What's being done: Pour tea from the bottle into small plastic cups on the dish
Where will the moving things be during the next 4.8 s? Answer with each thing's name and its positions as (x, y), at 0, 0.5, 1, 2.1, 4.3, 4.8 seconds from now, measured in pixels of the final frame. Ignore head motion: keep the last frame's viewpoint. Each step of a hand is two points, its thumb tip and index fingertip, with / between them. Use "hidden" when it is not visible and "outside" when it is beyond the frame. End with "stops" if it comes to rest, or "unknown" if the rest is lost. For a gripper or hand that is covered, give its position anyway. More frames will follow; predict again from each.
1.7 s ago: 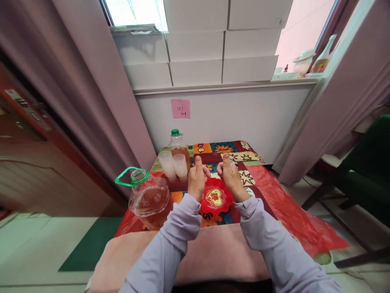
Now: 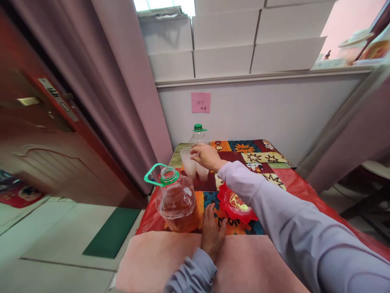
open tea bottle with green handle and pink label: (178, 202) (178, 202) (178, 202) (178, 202) (186, 204) (196, 198)
red scalloped dish: (238, 204) (238, 204) (238, 204) (238, 197) stops
small clear plastic cup: (188, 157) (187, 156) (229, 167) (239, 191) stops
left hand: (222, 219)/(216, 204) (223, 220)/(216, 204) (225, 219)/(214, 202) (237, 215)/(218, 195) unknown
right hand: (192, 158)/(191, 155) (190, 156)/(189, 157) (232, 170)/(234, 171) (256, 194)/(259, 186) (171, 198)/(182, 177) (197, 194)/(204, 179)

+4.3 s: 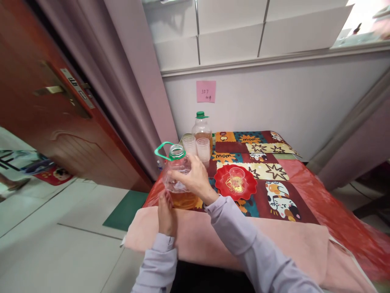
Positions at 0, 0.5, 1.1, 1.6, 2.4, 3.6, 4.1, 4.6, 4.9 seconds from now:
open tea bottle with green handle and pink label: (182, 181) (193, 179) (192, 178) (186, 178) (188, 176) (193, 175) stops
right hand: (166, 173)/(179, 157) (190, 171)/(198, 159) (189, 167)/(198, 160) (193, 164)/(201, 157) (213, 167)/(207, 160) (220, 167)/(215, 165) stops

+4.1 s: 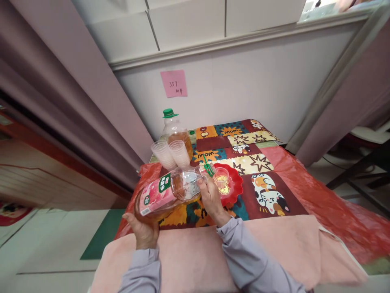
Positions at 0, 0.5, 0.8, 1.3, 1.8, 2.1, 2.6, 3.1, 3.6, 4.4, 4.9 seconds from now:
left hand: (118, 217)/(145, 188) (121, 218)/(145, 188) (120, 218)/(143, 190) (121, 214)/(142, 192) (123, 214)/(142, 190) (122, 215)/(141, 191) (123, 215)/(142, 192) (124, 214)/(142, 192) stops
right hand: (199, 178)/(195, 175) (201, 176)/(196, 178) (201, 176)/(194, 176) (202, 175)/(196, 171) (204, 174)/(196, 172) (205, 174)/(197, 171) (205, 173)/(197, 172) stops

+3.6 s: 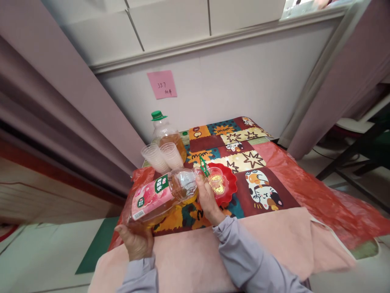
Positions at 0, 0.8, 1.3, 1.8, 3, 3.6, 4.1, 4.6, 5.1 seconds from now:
left hand: (114, 226)/(135, 200) (114, 226)/(137, 199) (115, 225)/(138, 198) (115, 225)/(137, 199) (115, 225)/(136, 199) (116, 225)/(137, 199) (116, 224)/(137, 199) (116, 224)/(137, 198) (123, 219)/(141, 196)

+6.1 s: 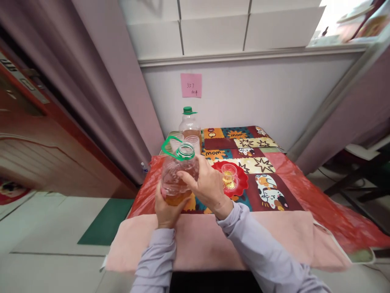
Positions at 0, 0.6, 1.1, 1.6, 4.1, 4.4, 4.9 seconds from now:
open tea bottle with green handle and pink label: (180, 177) (164, 179) (162, 176) (162, 176) hidden (160, 181) (165, 178)
small clear plastic cup: (229, 175) (229, 175) (228, 172) (227, 171) (270, 144) stops
left hand: (186, 198)/(161, 182) (181, 193)/(157, 186) stops
right hand: (179, 171)/(190, 159) (229, 176)/(238, 163) (225, 174)/(230, 160) (225, 176)/(229, 162) (267, 144)/(278, 139) (259, 132)/(268, 127) (186, 140)/(184, 140)

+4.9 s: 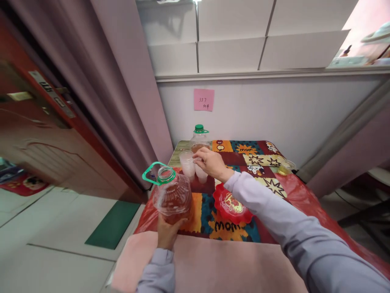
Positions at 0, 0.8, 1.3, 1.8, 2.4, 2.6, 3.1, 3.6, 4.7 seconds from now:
open tea bottle with green handle and pink label: (173, 196) (175, 198) (173, 197) (171, 196) (172, 195) (173, 195) (174, 195) (192, 203) (203, 198)
small clear plastic cup: (186, 160) (184, 158) (232, 192) (236, 200) (235, 196) (237, 195) (239, 200) stops
left hand: (185, 216)/(169, 202) (185, 217)/(167, 199) (186, 215)/(170, 199) (186, 214)/(170, 203) (187, 214)/(171, 201) (187, 214)/(171, 200) (188, 216)/(173, 204) (191, 227)/(173, 200) (177, 202)/(179, 196)
right hand: (197, 161)/(195, 160) (185, 157)/(186, 158) (236, 190)/(234, 192) (241, 199)/(238, 190) (237, 198)/(243, 185) (237, 198)/(245, 184) (195, 216)/(208, 185) (186, 203)/(199, 186) (221, 200)/(219, 181)

